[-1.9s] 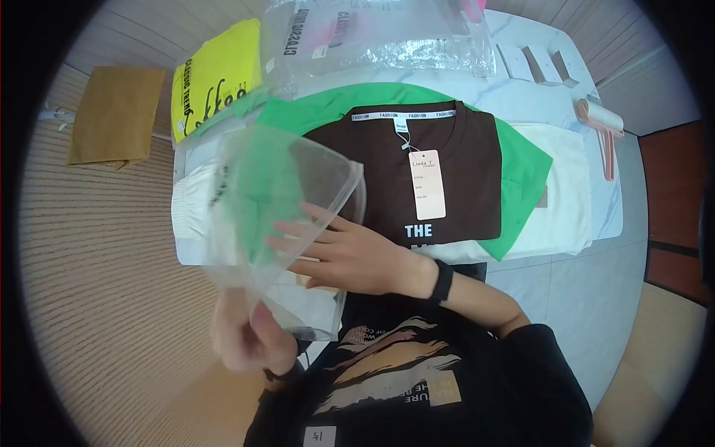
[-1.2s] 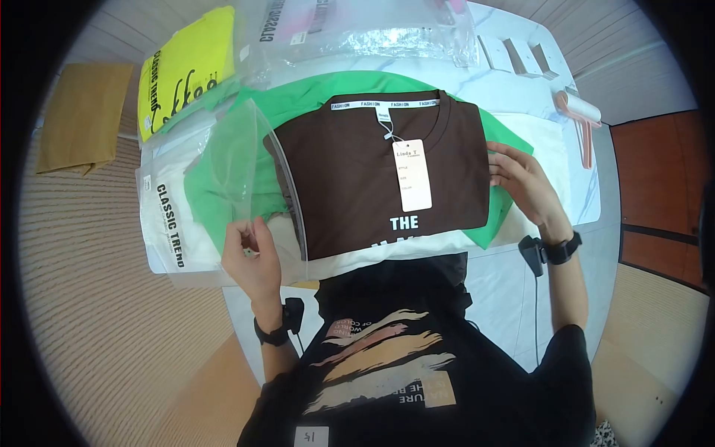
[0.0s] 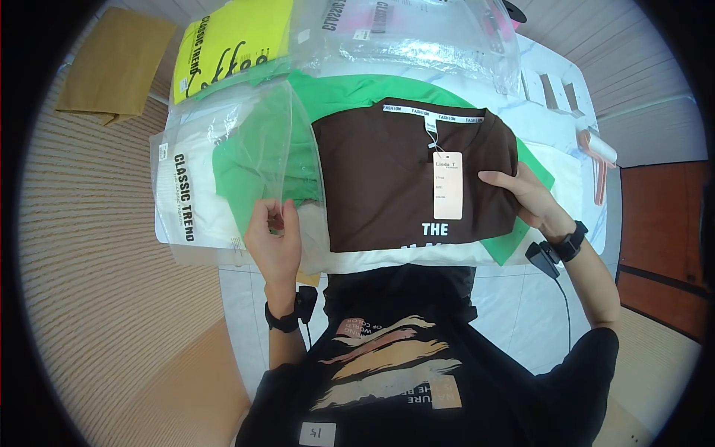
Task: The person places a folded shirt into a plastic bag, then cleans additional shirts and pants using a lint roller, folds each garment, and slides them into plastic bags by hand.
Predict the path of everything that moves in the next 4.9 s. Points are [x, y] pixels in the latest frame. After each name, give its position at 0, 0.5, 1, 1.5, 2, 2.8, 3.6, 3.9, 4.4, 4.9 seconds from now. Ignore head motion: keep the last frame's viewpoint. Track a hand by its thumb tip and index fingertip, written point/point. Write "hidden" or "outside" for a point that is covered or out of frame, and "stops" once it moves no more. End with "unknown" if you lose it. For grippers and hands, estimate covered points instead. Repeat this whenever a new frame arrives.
clear plastic garment bag: [237, 179] [236, 182] [241, 183] [232, 195] [301, 187] [334, 175] [328, 184] [324, 183] [327, 186] [357, 175]
folded brown T-shirt: [416, 179] [411, 177] [442, 161] [433, 189] [441, 231] [439, 236] hidden hidden hidden hidden
left hand: [288, 202]/[281, 213] [285, 201]/[279, 211] [285, 196]/[282, 202] [286, 213]/[291, 217] [353, 234]/[343, 240] [378, 236]/[359, 244] [380, 244]/[372, 249] [373, 253]/[366, 251] [392, 279]/[383, 280] [403, 280]/[394, 278]
right hand: [485, 168]/[476, 159] [446, 174]/[442, 154] [516, 173]/[493, 147] [540, 227]/[495, 181] [506, 249]/[488, 213] [467, 298]/[450, 260] unknown

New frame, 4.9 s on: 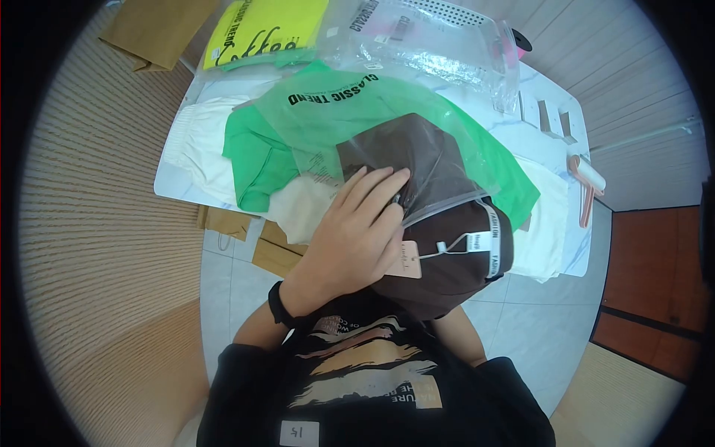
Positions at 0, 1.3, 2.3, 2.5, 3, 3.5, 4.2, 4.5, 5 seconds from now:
clear plastic garment bag: [374, 134] [345, 157] [385, 192] [397, 192] [386, 188] [394, 190] [388, 185] [402, 198] [404, 196]
folded brown T-shirt: hidden hidden [382, 184] [392, 179] [382, 175] [393, 180] [387, 176] [396, 192] [400, 190]
left hand: [397, 231]/[390, 227] [409, 277]/[390, 278] [326, 178]/[325, 142] [328, 177]/[324, 138] [340, 171]/[341, 136] [338, 175]/[339, 141] [372, 293]/[371, 297] [338, 278]/[342, 273] [353, 126]/[340, 110]

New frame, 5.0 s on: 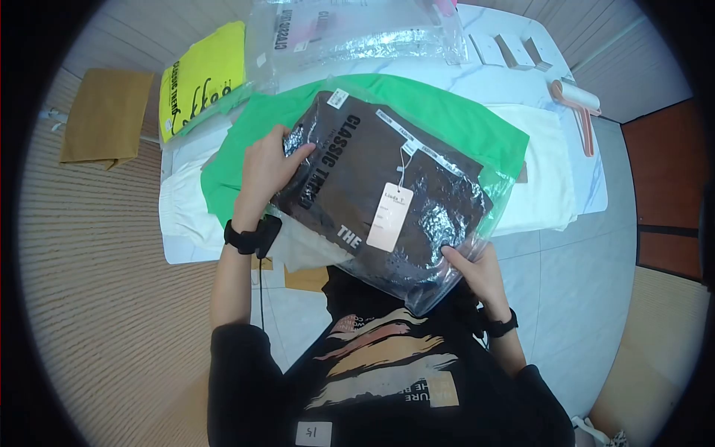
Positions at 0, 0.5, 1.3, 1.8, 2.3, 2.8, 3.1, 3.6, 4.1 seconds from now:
clear plastic garment bag: [388, 188] [386, 186] [336, 179] [241, 105] [329, 186] [183, 65] [202, 72] stops
folded brown T-shirt: [383, 182] [381, 185] [330, 181] [255, 127] [322, 189] [178, 71] [199, 74] stops
left hand: [304, 145]/[287, 134] [289, 172]/[301, 169] [242, 238]/[249, 216] [223, 234]/[231, 203] [242, 223]/[242, 202] [122, 98]/[121, 90] [155, 78]/[139, 69] [209, 91]/[198, 62] [255, 212]/[252, 189]
right hand: [448, 247]/[448, 258] [483, 193]/[478, 189] [418, 147]/[417, 136] [150, 73]/[145, 75] [397, 129]/[387, 119] [221, 9]/[224, 6] [252, 21]/outside [356, 62]/[336, 27] [446, 154]/[430, 124]

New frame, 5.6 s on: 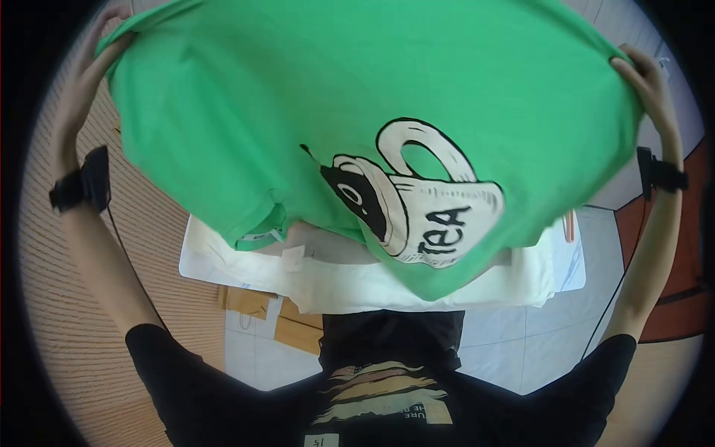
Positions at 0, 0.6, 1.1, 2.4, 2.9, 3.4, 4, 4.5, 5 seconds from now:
green T-shirt with tea mug print: [374, 112] [345, 68] [395, 232] [381, 258] [392, 253] [390, 239] [382, 261] [386, 261] [390, 184]

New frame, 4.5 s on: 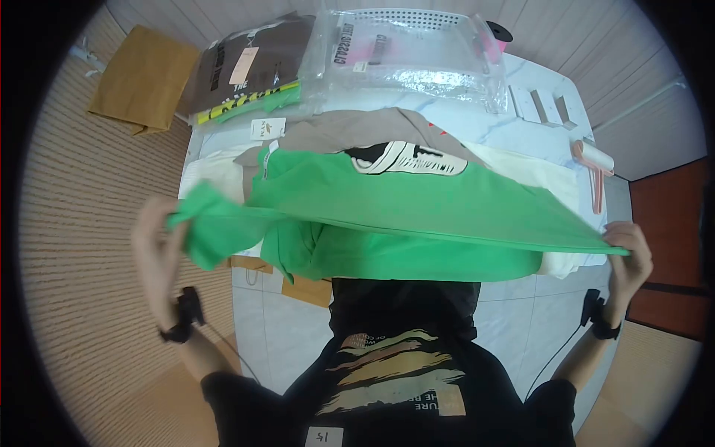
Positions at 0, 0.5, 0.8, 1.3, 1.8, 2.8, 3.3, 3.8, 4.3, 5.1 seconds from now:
green T-shirt with tea mug print: [402, 218] [408, 133] [384, 140] [384, 140] [389, 145] [401, 156] [386, 165] [363, 160] [359, 156] [348, 166]
pink lint roller: [594, 164] [594, 164] [594, 164] [594, 164] [594, 164] [595, 167] [456, 202] [283, 260] [261, 287] [277, 246]
left hand: [185, 218]/[182, 207] [187, 9]/[192, 2] outside [306, 244]/[289, 228] [288, 233]/[270, 226] [264, 268]/[267, 255] [277, 273]/[265, 250] [249, 283]/[253, 275] [242, 277]/[249, 265] [233, 288]/[241, 272]
right hand: [601, 243]/[610, 239] [548, 18]/[546, 16] [517, 21]/[518, 10] [501, 180]/[498, 150] [501, 192]/[485, 159] [595, 187]/[600, 184] [499, 223]/[493, 194] [318, 255]/[297, 245] [292, 265]/[270, 267] [323, 239]/[287, 230]

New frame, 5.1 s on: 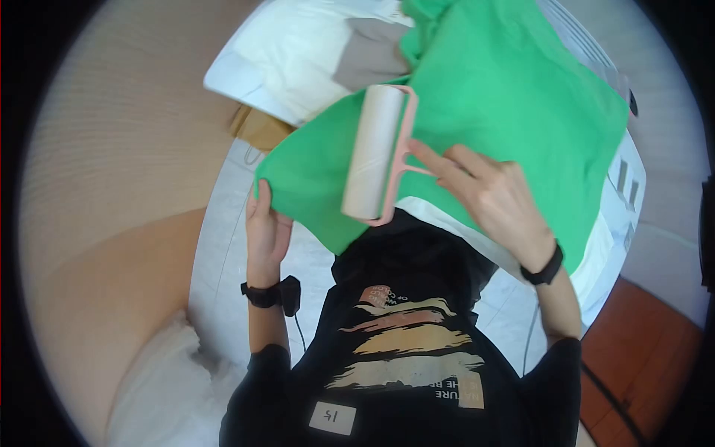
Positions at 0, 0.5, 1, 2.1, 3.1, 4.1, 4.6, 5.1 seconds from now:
green T-shirt with tea mug print: [492, 112] [509, 146] [554, 168] [521, 100] [518, 125] [514, 119] [507, 123] [515, 114]
pink lint roller: [384, 155] [577, 253] [557, 243] [508, 109] [528, 83] [605, 176] [469, 26] [608, 176]
left hand: [261, 178]/[279, 160] [260, 174]/[273, 168] [320, 155]/[319, 135] [361, 44]/[341, 44] [379, 23]/[373, 26] [368, 26]/[357, 25] [390, 17]/[378, 13] [383, 8]/outside
right hand: [453, 180]/[418, 143] [579, 286]/[588, 260] [562, 279]/[568, 252] [551, 155]/[542, 112] [568, 133]/[564, 92] [615, 208]/[615, 182] [521, 62]/[508, 31] [616, 209]/[619, 183]

